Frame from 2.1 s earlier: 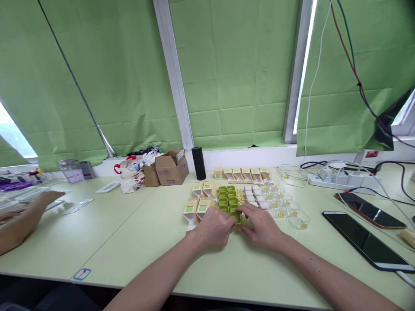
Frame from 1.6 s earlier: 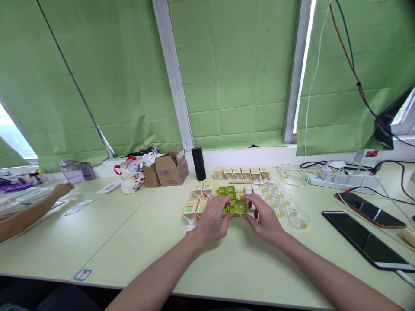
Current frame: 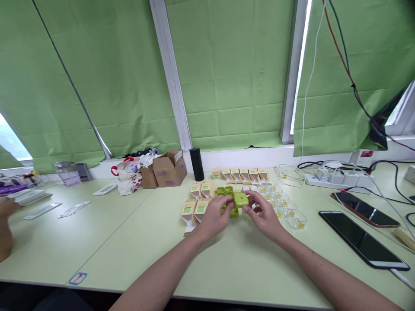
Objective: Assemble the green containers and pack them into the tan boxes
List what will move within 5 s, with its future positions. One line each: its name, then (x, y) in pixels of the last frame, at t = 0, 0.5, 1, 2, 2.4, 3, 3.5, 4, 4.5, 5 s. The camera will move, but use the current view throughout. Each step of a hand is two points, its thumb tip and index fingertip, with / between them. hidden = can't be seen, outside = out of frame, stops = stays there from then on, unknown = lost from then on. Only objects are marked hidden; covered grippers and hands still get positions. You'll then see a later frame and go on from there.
green plastic container: (241, 200) (240, 205) (232, 201) (230, 199) (231, 201) (233, 202) (235, 202) (235, 207) stops
small yellow ring stem: hidden hidden hidden (243, 209) (243, 201) (248, 200) (244, 202) (240, 206) hidden hidden
left hand: (233, 203)/(237, 203) (233, 212)/(244, 198) (231, 210)/(229, 195) (234, 207)/(227, 194) (234, 209)/(229, 195) (237, 210)/(231, 196) (236, 211)/(232, 196) (237, 215)/(237, 199) (239, 217)/(240, 202) (240, 218)/(241, 203)
right hand: (243, 205)/(241, 195) (242, 207)/(239, 201) (248, 210)/(242, 213) (247, 208)/(243, 212) (244, 200)/(241, 199) (250, 194)/(248, 199) (242, 205)/(243, 201) (245, 207)/(239, 206) (245, 207)/(239, 209) (245, 208)/(240, 212)

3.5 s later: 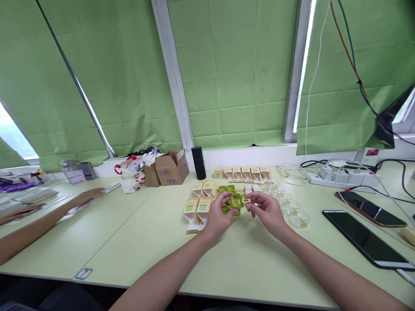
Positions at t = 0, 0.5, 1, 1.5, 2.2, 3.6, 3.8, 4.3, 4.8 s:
small yellow ring stem: (246, 200) (243, 204) hidden hidden hidden (236, 204) (236, 204) hidden hidden
left hand: (238, 210)/(234, 195) (239, 213)/(239, 197) (241, 215)/(242, 200) (242, 217)/(243, 202) (241, 215)/(244, 200) (238, 203)/(236, 205) stops
right hand: (244, 204)/(245, 200) (248, 205)/(241, 204) (247, 205)/(241, 207) (247, 206)/(242, 210) (246, 206)/(242, 208) (247, 208)/(241, 197) stops

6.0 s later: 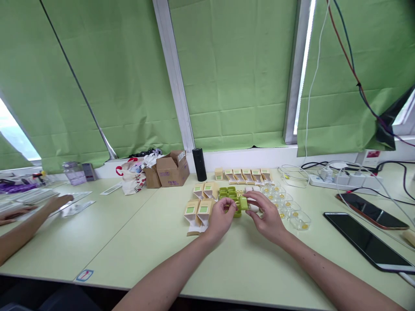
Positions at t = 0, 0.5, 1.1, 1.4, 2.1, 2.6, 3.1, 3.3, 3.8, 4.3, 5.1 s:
left hand: (237, 204)/(236, 207) (237, 203)/(235, 205) (232, 200)/(234, 203) (242, 213)/(240, 197) (240, 211)/(240, 197) (239, 211)/(240, 197) (240, 210)/(240, 197) (240, 210)/(239, 195) (235, 206)/(238, 197) (236, 202)/(236, 200) (240, 211)/(242, 195)
right hand: (247, 208)/(243, 197) (249, 208)/(244, 196) (247, 210)/(243, 197) (247, 212)/(242, 205) (247, 211)/(238, 207) (247, 211)/(238, 207) (247, 211)/(238, 208) (247, 211)/(238, 204) (247, 206)/(243, 196) stops

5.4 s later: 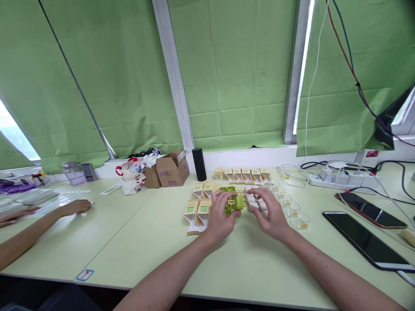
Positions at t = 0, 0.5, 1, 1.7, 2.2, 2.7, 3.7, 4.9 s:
white cube insert: (263, 206) (265, 206) (263, 206) (249, 197) (249, 199) (251, 203) (245, 202) (246, 205)
left hand: (237, 211)/(238, 197) (237, 205)/(228, 191) (235, 206)/(225, 192) (237, 209)/(227, 194) (238, 210)/(229, 195) (236, 211)/(229, 196) (236, 211)/(236, 197) (241, 214)/(239, 199)
right hand: (252, 205)/(248, 193) (266, 210)/(263, 207) (270, 212)/(265, 212) (252, 195)/(247, 197) (251, 200)/(250, 195) (244, 209)/(248, 200) (244, 203)/(241, 201) (243, 203)/(242, 210)

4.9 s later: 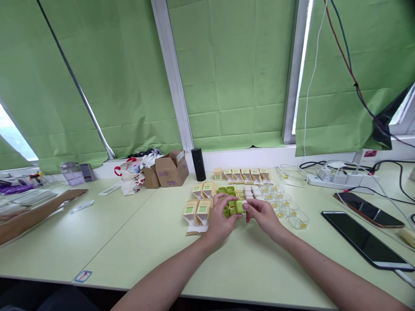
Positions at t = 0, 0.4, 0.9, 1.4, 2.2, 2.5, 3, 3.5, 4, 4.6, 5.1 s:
left hand: (240, 215)/(238, 200) (241, 212)/(239, 198) (240, 211)/(239, 193) (239, 204)/(238, 194) (241, 206)/(241, 195) (242, 206)/(238, 194) (244, 209)/(238, 195) stops
right hand: (242, 203)/(241, 210) (243, 202)/(240, 199) (242, 205)/(244, 204) (241, 212)/(239, 198) (243, 211)/(236, 202) (243, 211)/(236, 202) (245, 210)/(237, 204) (245, 210)/(236, 204) (245, 210)/(237, 199) (245, 210)/(237, 202) (244, 210)/(237, 199)

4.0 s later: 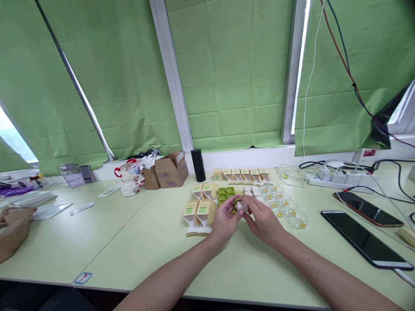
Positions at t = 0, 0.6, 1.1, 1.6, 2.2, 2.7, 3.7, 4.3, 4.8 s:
green plastic container: (236, 205) (236, 204) (236, 204) (239, 201) (241, 202) (243, 205) (231, 199) (229, 197) (226, 201)
white cube insert: (242, 206) (241, 208) (242, 206) (240, 204) hidden hidden (235, 202) (233, 200) (229, 197)
clear plastic cap: (298, 222) (298, 222) (298, 222) (298, 222) (298, 222) (298, 222) (298, 222) (302, 225) (251, 206)
left hand: (245, 210)/(240, 195) (245, 208)/(240, 196) (246, 208)/(241, 196) (243, 206)/(239, 194) (230, 203)/(235, 199) (237, 211)/(244, 197) (232, 195)/(234, 206) (229, 194)/(231, 205) (224, 191)/(228, 200)
right hand: (245, 210)/(237, 199) (245, 210)/(236, 202) (244, 210)/(237, 199) (244, 209)/(240, 198) (246, 197)/(243, 197) (246, 197)/(243, 205) (250, 207)/(252, 215) (316, 225)/(310, 230) (253, 214)/(252, 208)

